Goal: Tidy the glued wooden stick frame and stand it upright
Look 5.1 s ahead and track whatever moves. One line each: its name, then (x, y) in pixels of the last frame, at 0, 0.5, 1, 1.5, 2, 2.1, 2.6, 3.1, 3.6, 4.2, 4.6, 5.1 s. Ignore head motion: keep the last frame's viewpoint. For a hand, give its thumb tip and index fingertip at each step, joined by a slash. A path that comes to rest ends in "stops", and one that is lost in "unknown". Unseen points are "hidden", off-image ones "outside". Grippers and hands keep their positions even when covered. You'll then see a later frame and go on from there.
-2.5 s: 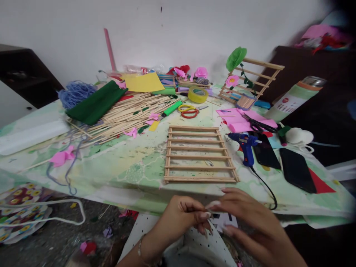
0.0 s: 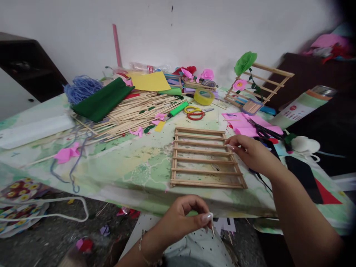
plain glued wooden stick frame: (204, 156) (204, 156) (204, 156) (204, 156) (199, 174) (199, 174) (198, 174) (196, 179) (197, 178) (195, 182) stops
left hand: (212, 217)/(207, 220) (211, 216)/(206, 219) (182, 194)/(187, 191) (174, 186)/(168, 174) (158, 203)/(153, 193) (156, 202)/(152, 195) (151, 190)/(153, 192) (156, 191)/(157, 202) (159, 190)/(158, 203) (157, 194)/(152, 210) (159, 194)/(151, 211) (161, 194)/(149, 209)
right hand: (230, 146)/(228, 148) (254, 149)/(253, 153) (272, 197)/(263, 188) (240, 196)/(236, 186) (245, 219)/(238, 210) (245, 216)/(238, 210) (235, 197)/(220, 209) (236, 202)/(225, 211) (238, 200)/(227, 209) (234, 202)/(226, 217) (230, 203)/(226, 220) (231, 203)/(225, 220)

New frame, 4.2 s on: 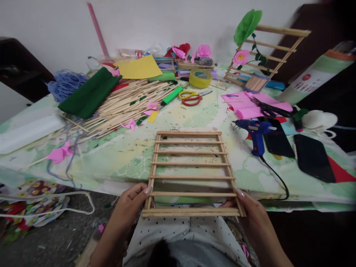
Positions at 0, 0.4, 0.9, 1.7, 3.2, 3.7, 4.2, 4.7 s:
plain glued wooden stick frame: (191, 171) (190, 170) (191, 170) (188, 176) (183, 89) stops
left hand: (152, 185)/(149, 200) (154, 185)/(149, 201) (156, 185)/(146, 199) (144, 177)/(153, 192) (157, 98)/(156, 101) (158, 94)/(158, 100) (161, 95)/(158, 103) (160, 96)/(157, 99)
right hand: (234, 187)/(226, 202) (230, 189)/(226, 205) (230, 189)/(225, 205) (229, 184)/(221, 196) (209, 97)/(206, 100) (213, 97)/(207, 102) (215, 98)/(209, 105) (218, 98)/(209, 103)

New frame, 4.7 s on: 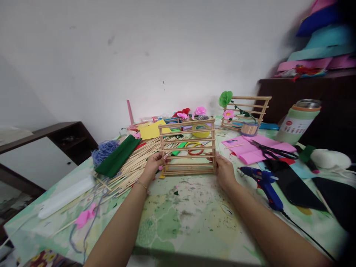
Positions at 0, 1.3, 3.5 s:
plain glued wooden stick frame: (188, 148) (192, 151) (172, 149)
left hand: (169, 155)/(167, 156) (166, 151)/(166, 151) (150, 145)/(149, 148)
right hand: (215, 153)/(210, 155) (217, 150)/(214, 153) (346, 167)/(336, 158)

